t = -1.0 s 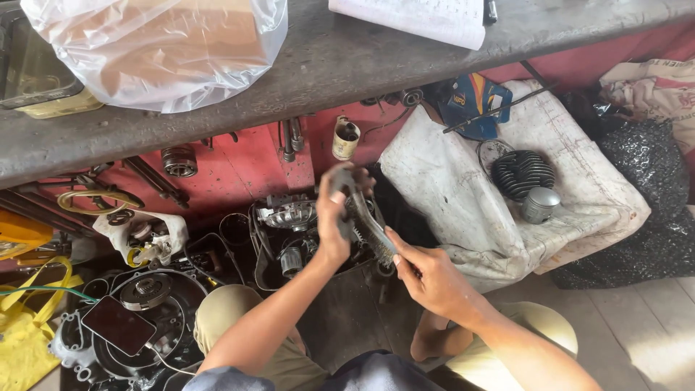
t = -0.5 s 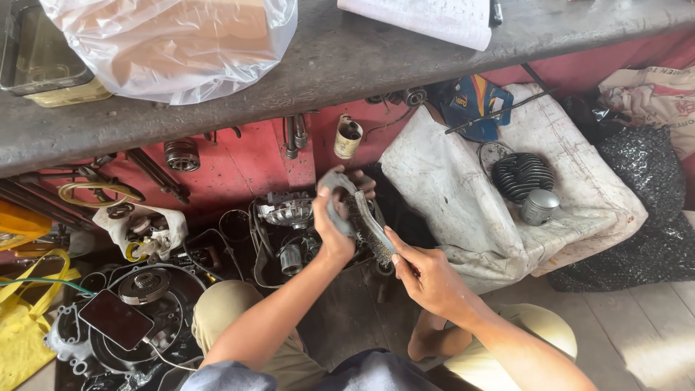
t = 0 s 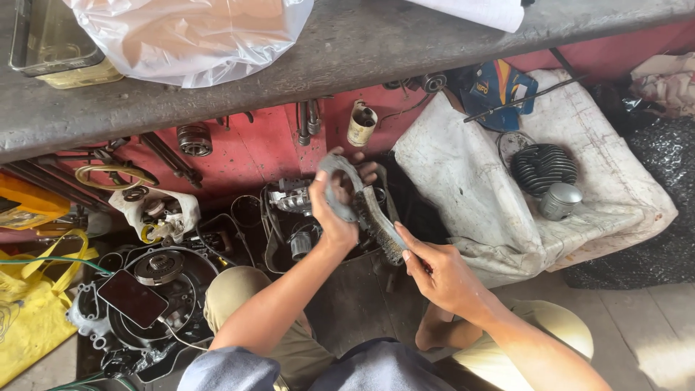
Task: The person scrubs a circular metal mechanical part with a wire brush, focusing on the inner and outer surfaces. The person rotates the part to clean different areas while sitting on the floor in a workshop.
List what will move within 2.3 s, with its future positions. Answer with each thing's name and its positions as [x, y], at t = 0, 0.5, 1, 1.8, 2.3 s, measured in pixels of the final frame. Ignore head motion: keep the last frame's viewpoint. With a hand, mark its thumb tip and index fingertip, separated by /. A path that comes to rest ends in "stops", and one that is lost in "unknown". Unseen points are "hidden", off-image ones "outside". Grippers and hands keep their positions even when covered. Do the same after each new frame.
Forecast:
gray metal ring-shaped part: [341, 187] [352, 195] [343, 192] [358, 205] [341, 190]
left hand: [321, 174]/[340, 150] [333, 182]/[354, 159] [322, 180]/[341, 154] [345, 192]/[365, 171] [321, 178]/[344, 157]

